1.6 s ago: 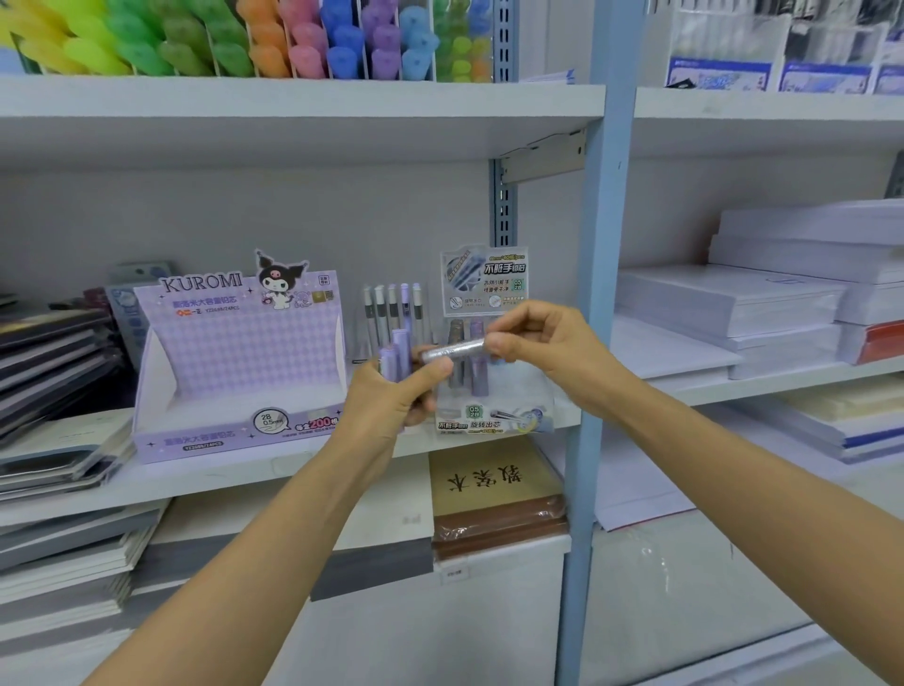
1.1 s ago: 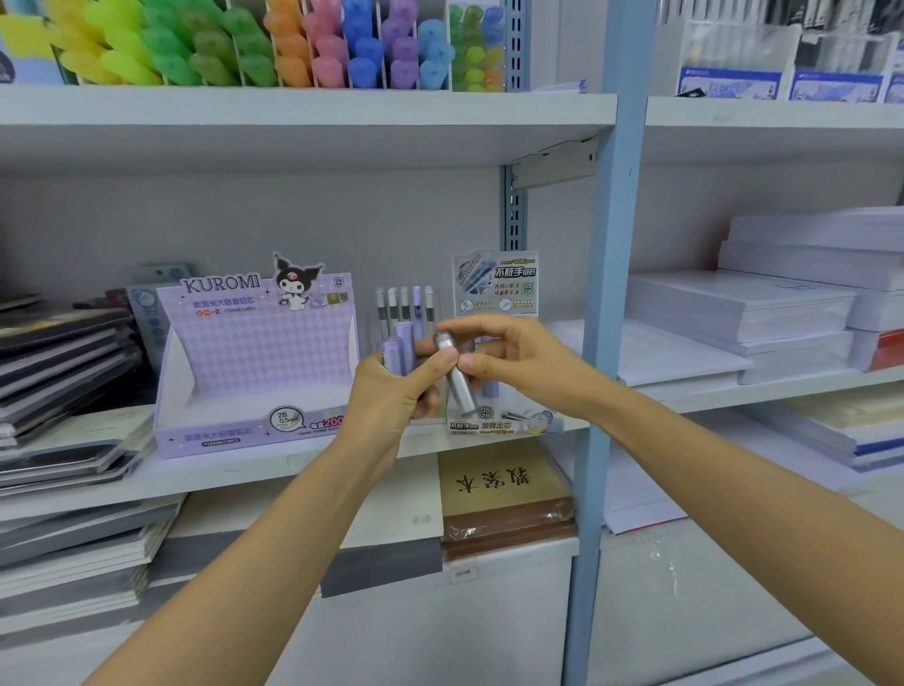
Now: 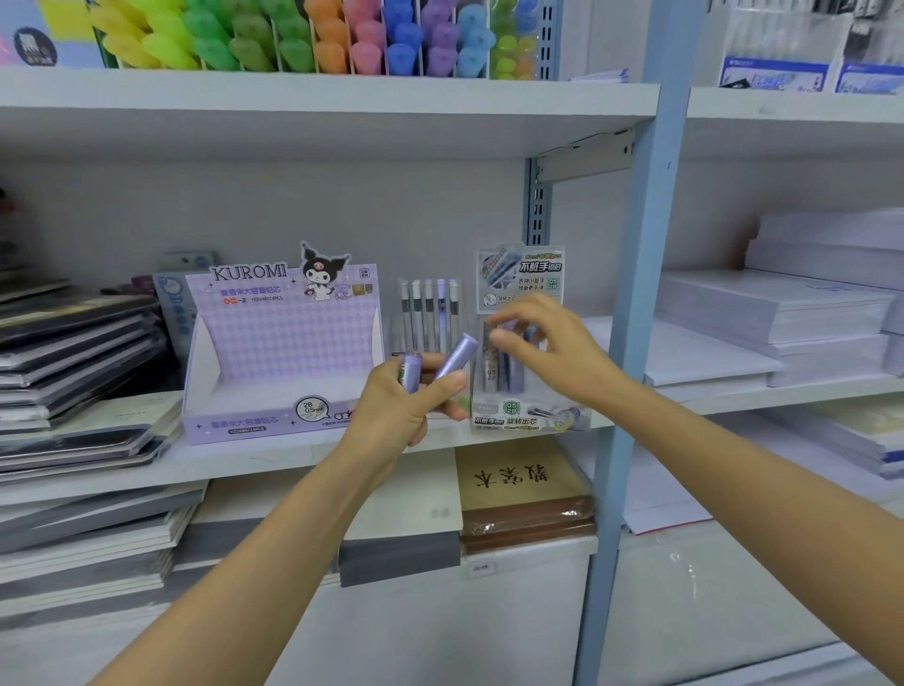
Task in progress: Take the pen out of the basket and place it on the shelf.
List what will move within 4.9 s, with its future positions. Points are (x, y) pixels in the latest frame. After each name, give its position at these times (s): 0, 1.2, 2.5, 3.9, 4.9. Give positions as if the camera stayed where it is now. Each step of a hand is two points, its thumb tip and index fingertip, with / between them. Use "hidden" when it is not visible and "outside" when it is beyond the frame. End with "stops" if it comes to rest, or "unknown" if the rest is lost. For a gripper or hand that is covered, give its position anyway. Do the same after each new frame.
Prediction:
silver lead tube: (490, 359) hidden (476, 375) stops
purple lead tube: (453, 362) (567, 322) (521, 330) hidden hidden
purple lead tube: (410, 376) (484, 378) (444, 378) (526, 335) hidden
left hand: (463, 371)/(457, 363) (484, 354)/(504, 357) (456, 363)/(460, 356) (497, 439)/(498, 408) (443, 469)/(449, 435)
right hand: (493, 333)/(487, 324) (579, 308)/(578, 294) (524, 320)/(518, 307) (530, 325)/(523, 307) (511, 354)/(500, 358)

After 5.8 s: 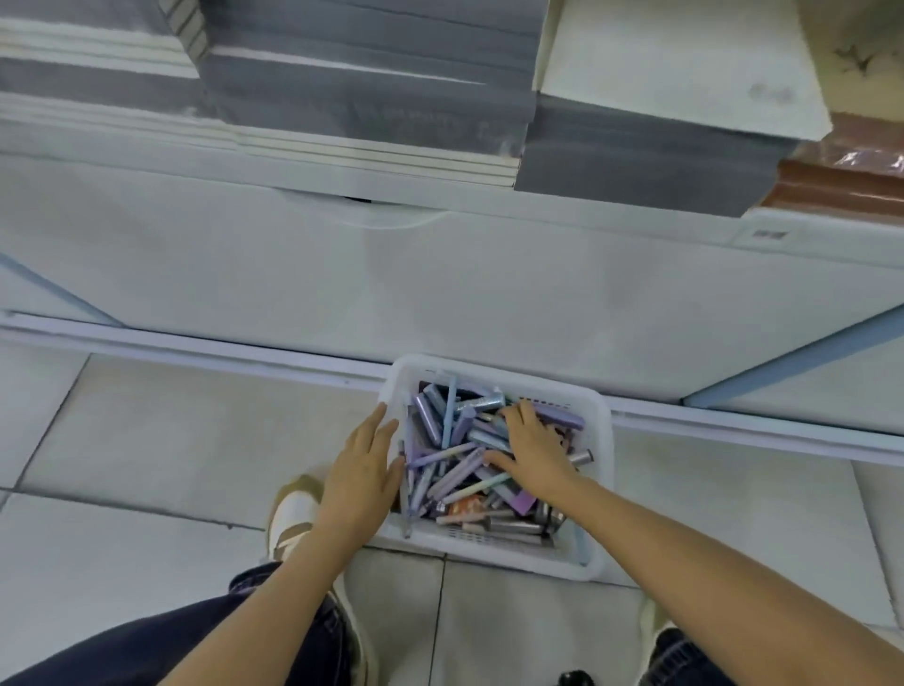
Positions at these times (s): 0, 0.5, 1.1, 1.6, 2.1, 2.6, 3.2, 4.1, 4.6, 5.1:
blue lead tube: (490, 440) (527, 400) (550, 387) (570, 337) (565, 327) outside hidden hidden hidden hidden
blue lead tube: hidden (511, 400) (531, 394) (554, 348) (527, 339) outside hidden hidden hidden hidden
mint green pen: (475, 489) (475, 489) (451, 360) (443, 309) (457, 284) hidden hidden hidden hidden hidden
mint green pen: hidden hidden (546, 441) (508, 445) (470, 420) (568, 78) hidden hidden hidden hidden
left hand: (401, 454)/(394, 417) (434, 428)/(441, 441) (501, 378)/(529, 385) (478, 350)/(489, 355) (522, 316)/(514, 351) outside unknown
right hand: (486, 447)/(499, 410) (508, 414)/(513, 414) (519, 409)/(518, 392) (530, 360)/(528, 365) (522, 372)/(497, 320) outside unknown

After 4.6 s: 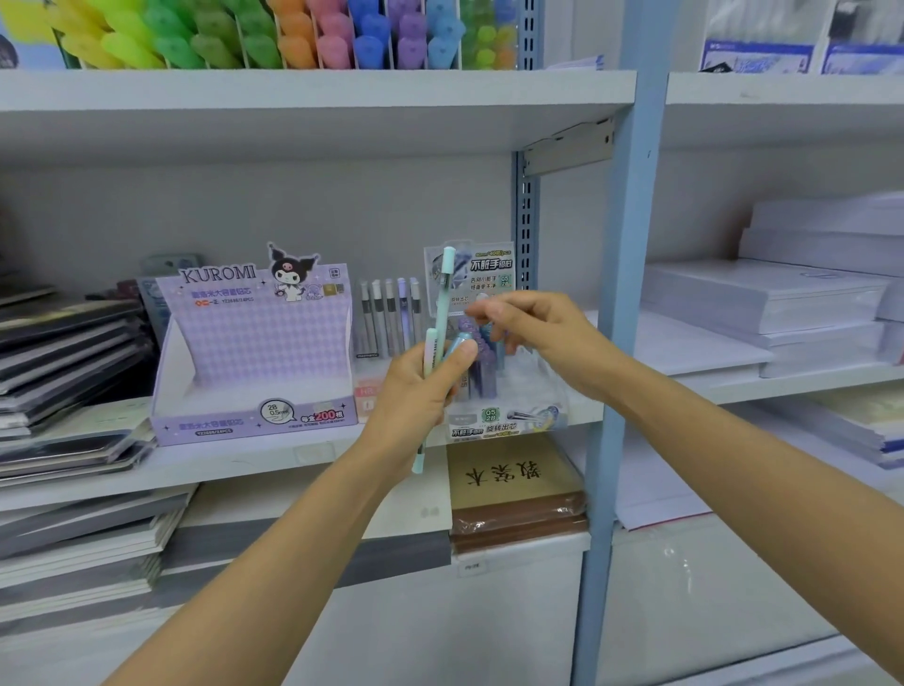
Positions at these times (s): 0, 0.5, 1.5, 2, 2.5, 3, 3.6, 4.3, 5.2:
blue lead tube: (458, 352) (510, 303) (502, 348) hidden hidden hidden hidden hidden hidden
mint green pen: (442, 307) (452, 308) (459, 330) (466, 330) (428, 299) (404, 314) (400, 327) (381, 329) (381, 329)
mint green pen: (425, 399) (432, 407) (412, 416) (407, 415) (337, 359) (325, 361) (313, 346) (342, 341) (388, 275)
left hand: (470, 338)/(469, 368) (447, 332)/(472, 346) (452, 356)/(452, 366) (454, 357)/(454, 366) (363, 352)/(369, 351) (364, 359)/(367, 364) (329, 352)/(340, 348) (364, 350)/(362, 323) (370, 343)/(360, 296)
right hand: (487, 308)/(466, 309) (537, 278)/(530, 269) (498, 345)/(501, 338) (479, 296)/(462, 302) (452, 266)/(444, 267) (409, 281)/(410, 292) (400, 297)/(408, 286) (370, 293)/(368, 295) (402, 218)/(390, 222)

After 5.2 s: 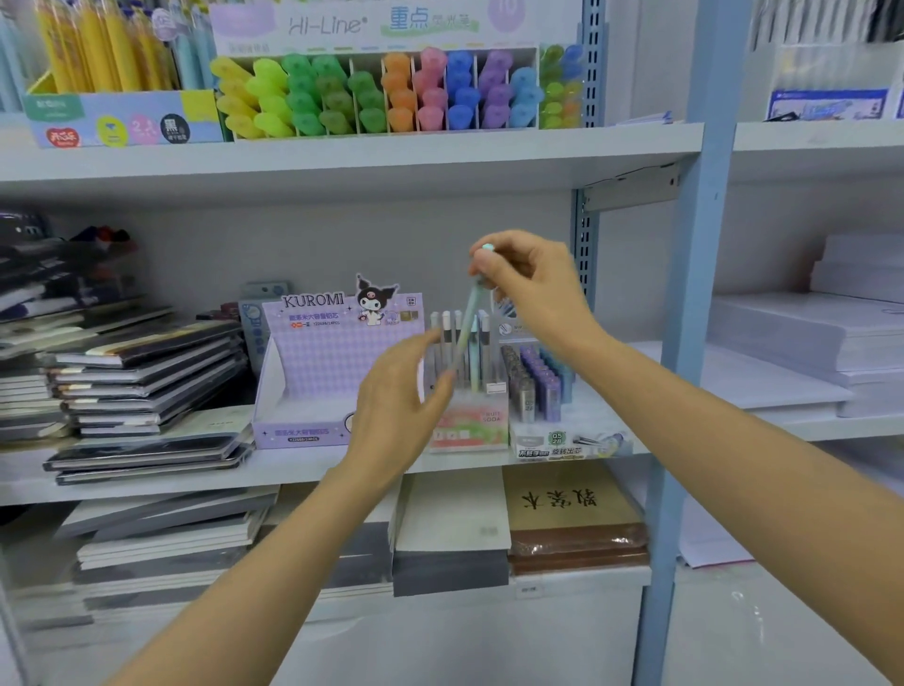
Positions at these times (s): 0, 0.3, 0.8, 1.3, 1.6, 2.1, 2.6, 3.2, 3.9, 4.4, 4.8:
mint green pen: (470, 307) (470, 343) (465, 352) (459, 346) stops
left hand: (449, 366)/(440, 324) (446, 428)/(446, 366) (446, 430)/(443, 364) (393, 492)/(398, 453) outside outside outside outside outside outside outside
right hand: (483, 258)/(472, 260) (477, 305)/(474, 309) (461, 318)/(464, 313) (408, 386)/(396, 386) outside outside outside outside outside outside outside

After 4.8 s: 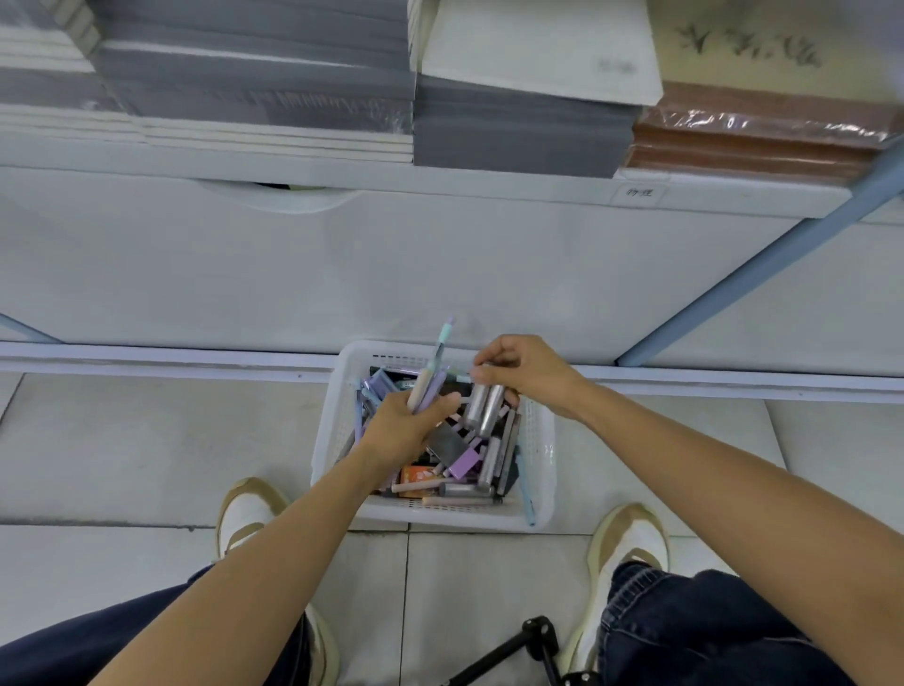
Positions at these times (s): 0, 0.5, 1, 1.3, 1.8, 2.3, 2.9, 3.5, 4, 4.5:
silver lead tube: (492, 410) (507, 284) outside hidden hidden hidden hidden outside hidden hidden
silver lead tube: (475, 405) (467, 261) hidden hidden hidden hidden hidden hidden hidden hidden
purple pen: (439, 361) (436, 213) outside hidden hidden hidden hidden hidden hidden hidden
mint green pen: (434, 361) (417, 221) hidden hidden hidden hidden hidden hidden hidden hidden
lavender pastel pen: hidden (433, 286) outside hidden hidden hidden hidden hidden hidden hidden
pink and lilac pen bunch: (420, 392) (401, 292) outside hidden hidden hidden hidden hidden hidden hidden
left hand: (457, 396)/(442, 423) (469, 272)/(446, 321) outside unknown
right hand: (470, 375)/(476, 368) (503, 227)/(497, 192) unknown

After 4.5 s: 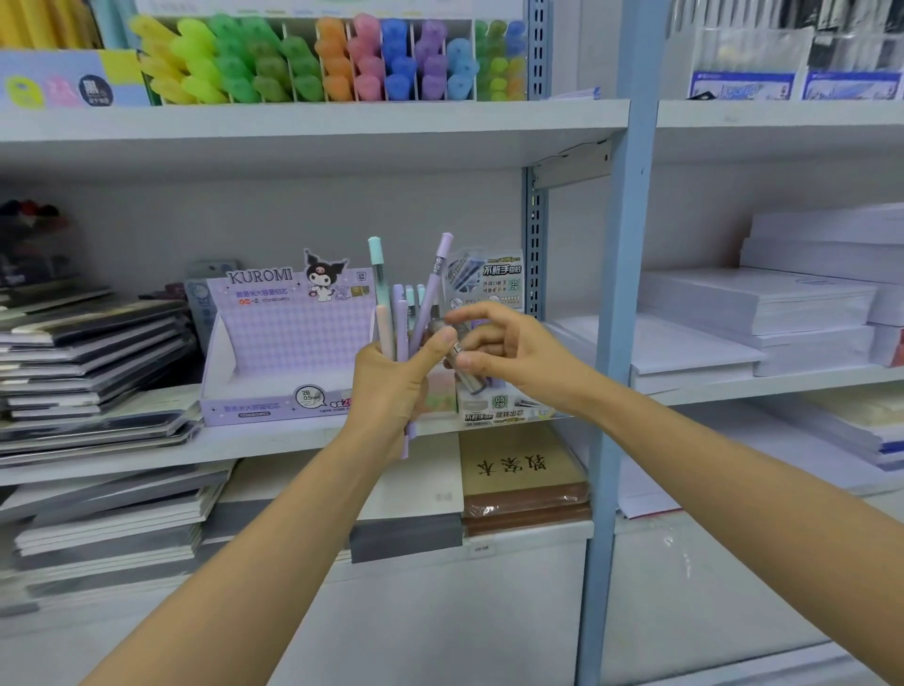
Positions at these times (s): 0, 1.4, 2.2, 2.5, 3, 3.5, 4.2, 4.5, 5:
silver lead tube: (463, 368) (482, 371) hidden hidden hidden hidden hidden hidden hidden
purple pen: (431, 290) (426, 330) (447, 284) (401, 314) (391, 316) (368, 315) stops
mint green pen: (381, 291) (377, 330) (336, 311) (339, 308) (344, 306) (358, 310) (401, 309) (396, 320) (398, 326)
lavender pastel pen: (403, 356) (393, 387) (346, 361) (347, 349) (347, 346) (352, 355) (333, 370) (333, 368) (335, 353)
pink and lilac pen bunch: (387, 347) (378, 376) (331, 360) (332, 352) (335, 353) (339, 358) (321, 384) stops
left hand: (447, 328)/(436, 351) (419, 359)/(430, 376) (369, 349)/(377, 350) (373, 350)/(374, 354) (372, 344)/(376, 352) (374, 349)/(381, 367) (349, 359)/(371, 365) (346, 342)/(372, 363) (351, 343)/(368, 370)
right hand: (456, 361)/(445, 323) (472, 390)/(477, 345) (468, 265)/(464, 268) (413, 301)/(415, 303) (401, 288)/(397, 274) (381, 262)/(367, 259) (416, 272)/(412, 277) (398, 285)/(403, 298) (387, 289)/(388, 288)

